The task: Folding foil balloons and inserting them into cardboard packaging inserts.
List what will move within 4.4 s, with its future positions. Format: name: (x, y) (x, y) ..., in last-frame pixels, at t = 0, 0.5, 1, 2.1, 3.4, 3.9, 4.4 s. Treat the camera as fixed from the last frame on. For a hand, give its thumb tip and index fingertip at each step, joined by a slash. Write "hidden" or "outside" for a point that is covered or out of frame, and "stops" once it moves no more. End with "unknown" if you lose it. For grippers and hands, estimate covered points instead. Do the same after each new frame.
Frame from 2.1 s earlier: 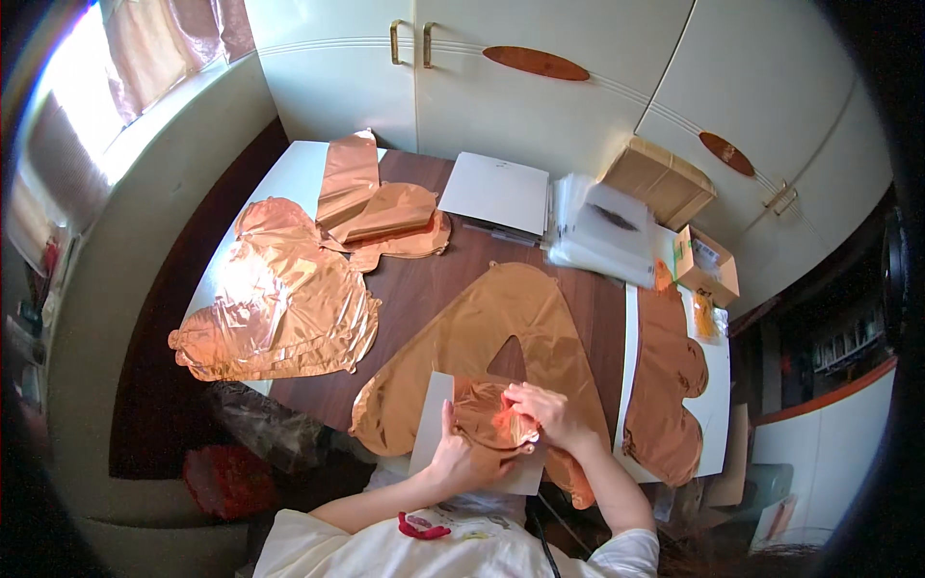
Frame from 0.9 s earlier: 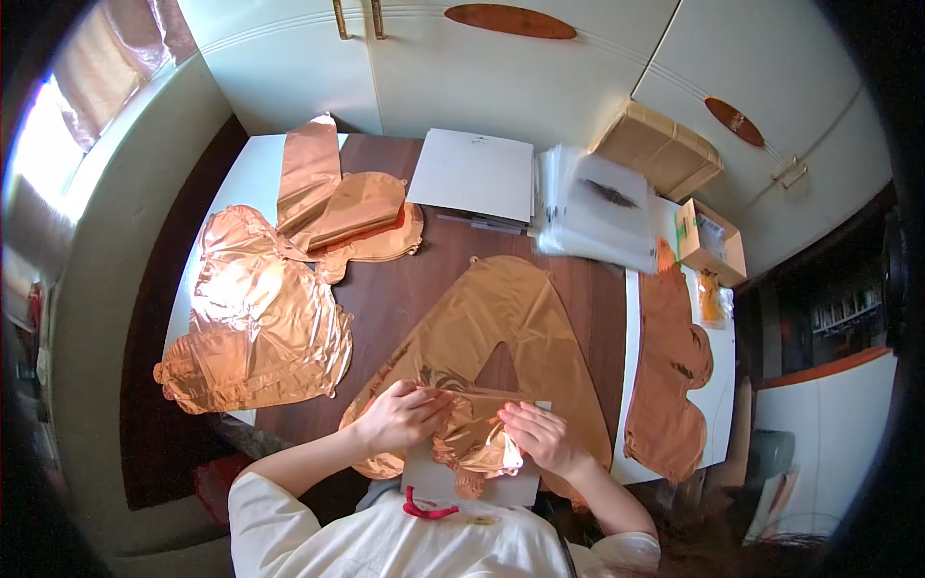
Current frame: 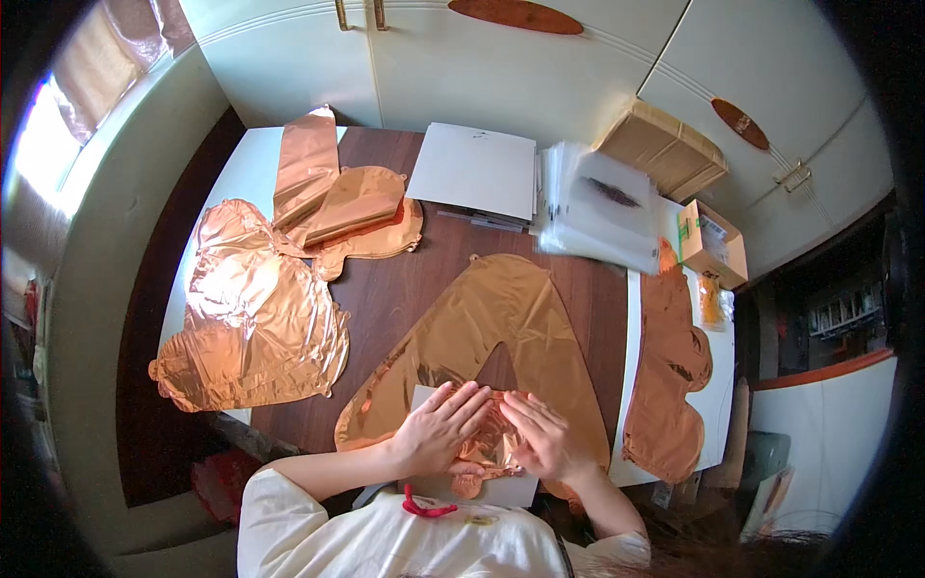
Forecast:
small folded copper foil balloon: (490, 436) (486, 431) (473, 428) (480, 435) (490, 430) stops
left hand: (484, 468)/(486, 399) (476, 468)/(472, 396) (459, 442)/(447, 376) (499, 431)/(521, 388) (487, 445)/(525, 407) (484, 457)/(521, 414) (485, 455)/(511, 389)
right hand: (507, 443)/(505, 409) (483, 453)/(509, 400) (481, 462)/(518, 396) (479, 452)/(491, 434) (476, 493)/(486, 464) (516, 421)/(525, 397) (506, 447)/(528, 391)

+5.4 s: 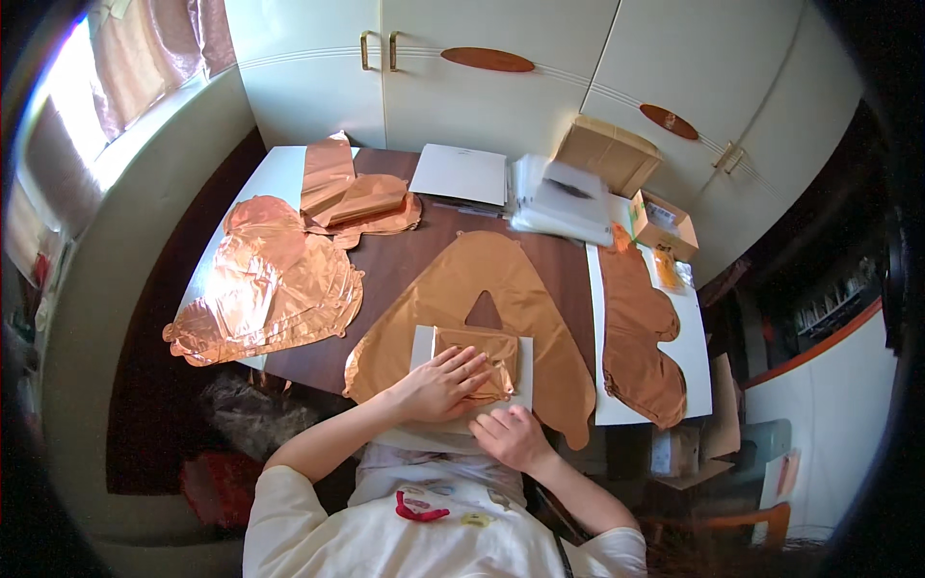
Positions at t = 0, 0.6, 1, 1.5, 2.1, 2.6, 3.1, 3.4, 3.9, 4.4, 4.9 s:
small folded copper foil balloon: (483, 361) (481, 362) (477, 369) (445, 389) (377, 338) (449, 357) (479, 367) (477, 373) (475, 375) (485, 378) (485, 380)
white cardboard insert with FALL print: (471, 390) (534, 428) (649, 355) (534, 353) (546, 297) (505, 351) (486, 368) stops
copper foil letter A balloon: (483, 283) (483, 283) (483, 283) (475, 286) (445, 278) stops
left hand: (473, 404)/(488, 370) (479, 415)/(489, 366) (465, 425)/(484, 378) (418, 415)/(431, 389) (344, 344)/(357, 335) (425, 358)/(434, 353) (460, 371)/(469, 365) (460, 379)/(469, 375) (440, 384)/(439, 360) (492, 412)/(484, 348) (475, 426)/(474, 346)
right hand: (480, 440)/(474, 420) (574, 453)/(571, 449) (669, 406)/(672, 399) (577, 356)/(582, 335) (569, 362)/(571, 338) (490, 414)/(491, 397) (543, 381)/(544, 377) (510, 393)/(499, 332) (515, 406)/(495, 332) (517, 409)/(495, 335) (525, 414)/(497, 332)

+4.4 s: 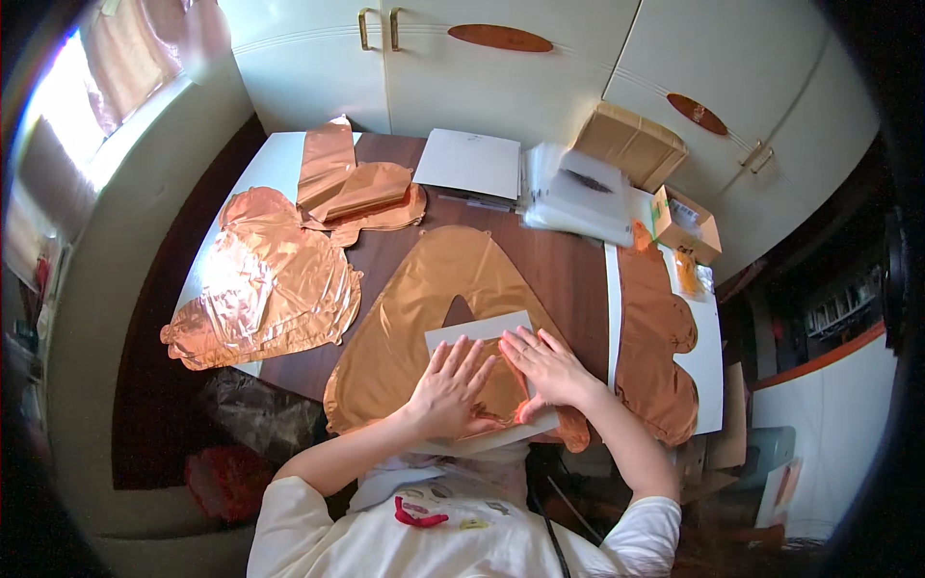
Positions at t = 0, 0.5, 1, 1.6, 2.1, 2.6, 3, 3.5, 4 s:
small folded copper foil balloon: (491, 387) (492, 389) (480, 388) (442, 397) (418, 380) (426, 386) (412, 385) (429, 390) (433, 398)
white cardboard insert with FALL print: (490, 383) (490, 383) (490, 385) (453, 390) (429, 372) (436, 380) (424, 379) (438, 382) (440, 390)
copper foil letter A balloon: (458, 285) (458, 285) (458, 285) (444, 290) (462, 249) stops
clear plastic bag with warning text: hidden hidden hidden hidden (589, 195) (580, 191) (513, 273) (519, 298) (501, 296)
left hand: (497, 424)/(492, 356) (478, 437)/(481, 353) (451, 453)/(435, 425) (422, 421)/(425, 429) (397, 412)/(407, 404) (406, 417)/(416, 413) (398, 418)/(409, 411) (419, 422)/(428, 421) (421, 427)/(434, 427)
right hand: (524, 419)/(504, 341) (531, 424)/(507, 339) (530, 425)/(501, 342) (499, 369)/(493, 319) (572, 221)/(576, 201) (592, 204)/(595, 204) (541, 299)/(543, 299) (486, 339)/(486, 334) (469, 349)/(474, 349)

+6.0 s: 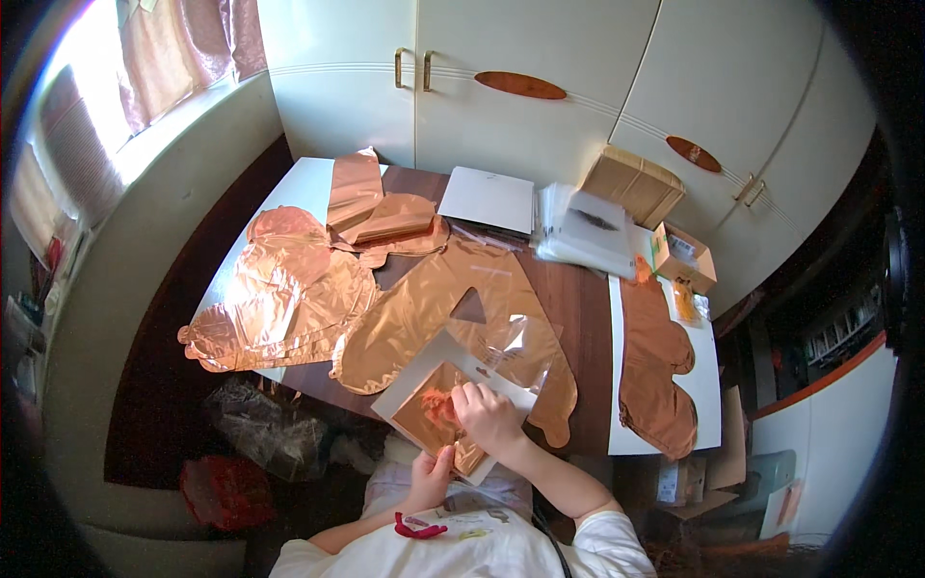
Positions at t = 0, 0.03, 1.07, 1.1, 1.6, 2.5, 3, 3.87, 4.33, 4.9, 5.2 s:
small folded copper foil balloon: (441, 416) (439, 417) (443, 425) (443, 425) (443, 424) (449, 417) (459, 427) (454, 408) (455, 406) (462, 404) (471, 391)
white cardboard insert with FALL print: (452, 407) (450, 408) (459, 416) (459, 416) (459, 416) (457, 408) (469, 414) (455, 404) (456, 402) (463, 396) (472, 384)
clear plastic bag with warning text: (499, 325) (498, 326) (494, 331) (493, 332) (492, 341) (483, 352) (488, 353) (466, 380) (463, 383) (467, 387) (472, 385)
left hand: (447, 449)/(454, 442) (446, 450)/(453, 443) (454, 460)/(461, 455) (453, 460)/(461, 454) (453, 458)/(459, 451) (442, 453)/(444, 457) (457, 464)/(460, 462) (444, 456)/(439, 457) (427, 449)/(445, 455) (414, 450)/(456, 447) (421, 450)/(459, 444)
right hand: (464, 400)/(466, 400) (463, 401)/(465, 401) (462, 397)/(465, 399) (466, 396)/(468, 398) (457, 414)/(458, 408) (468, 421)/(471, 419) (451, 410)/(455, 410) (450, 431)/(454, 429) (437, 447)/(440, 433) (450, 454)/(450, 444) (463, 441)/(464, 435)

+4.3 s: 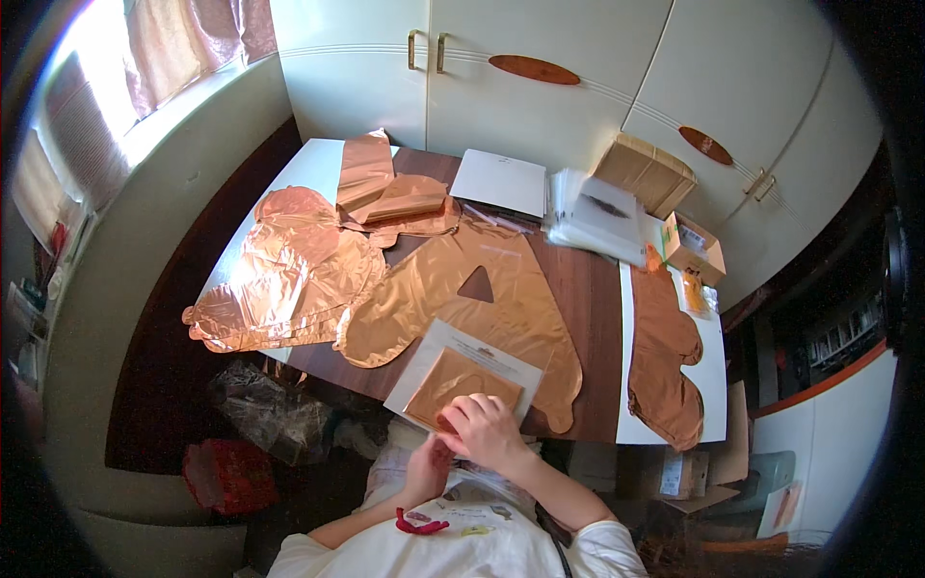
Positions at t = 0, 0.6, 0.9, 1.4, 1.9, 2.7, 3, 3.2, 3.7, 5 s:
small folded copper foil balloon: (462, 390) (470, 387) (480, 375) (486, 371) (491, 360) stops
white cardboard insert with FALL print: (464, 386) (472, 380) (481, 368) (486, 364) (491, 352) stops
white ribbon: hidden hidden hidden hidden hidden hidden hidden hidden (466, 453) (456, 468)
left hand: (434, 433)/(452, 440) (420, 434)/(463, 431) (428, 434)/(466, 428) (463, 454)/(466, 444) (448, 389)/(450, 375) (450, 466)/(447, 450) (453, 473)/(454, 458) (453, 468)/(453, 457) (452, 462)/(448, 463) (440, 467)/(439, 472)
right hand: (445, 430)/(448, 415) (458, 437)/(458, 427) (471, 425)/(473, 418) (488, 419)/(494, 396) (506, 408)/(500, 395) (469, 457)/(472, 456) (471, 457)/(474, 454) (470, 455)/(472, 451) (478, 471)/(479, 458) (460, 476)/(461, 471)

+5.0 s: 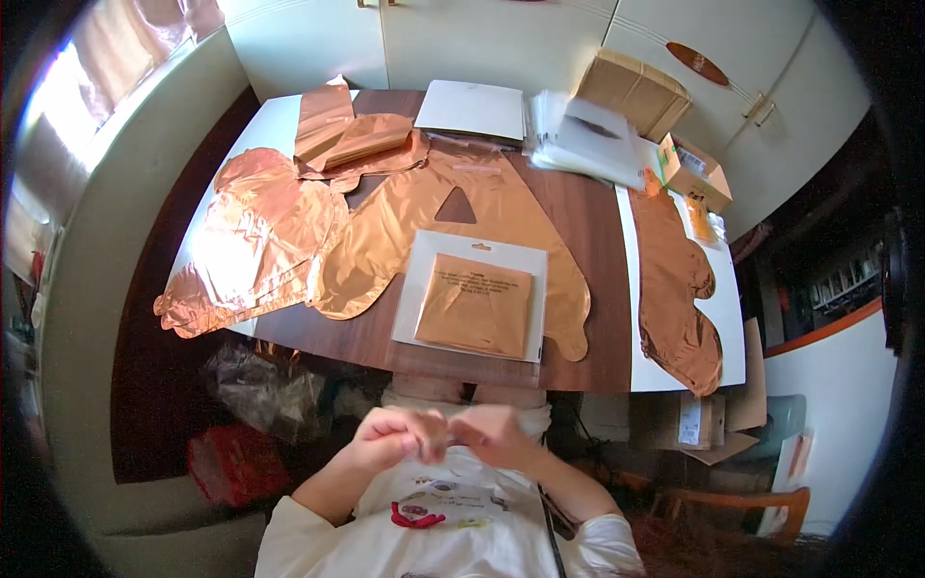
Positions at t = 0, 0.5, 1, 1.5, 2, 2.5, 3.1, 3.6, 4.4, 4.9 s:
white ribbon: (445, 438) (456, 438) (469, 435) (459, 407) (457, 402) (456, 422) (466, 413) (457, 409) (467, 408) (432, 362)
left hand: (423, 441)/(423, 446) (428, 441)/(436, 448) (450, 447)/(463, 446) (447, 436)/(462, 429) (448, 434)/(461, 428) (443, 434)/(465, 423) (462, 430)/(469, 411) (449, 417)/(463, 412) (453, 415)/(440, 378) (418, 365)/(418, 360)
right hand: (454, 444)/(454, 439) (475, 434)/(466, 433) (481, 440)/(473, 441) (469, 450)/(467, 448) (476, 446)/(470, 442) (466, 423)/(467, 412) (466, 412)/(477, 405) (480, 409)/(471, 396) (484, 402)/(478, 396) (483, 355)/(479, 319)

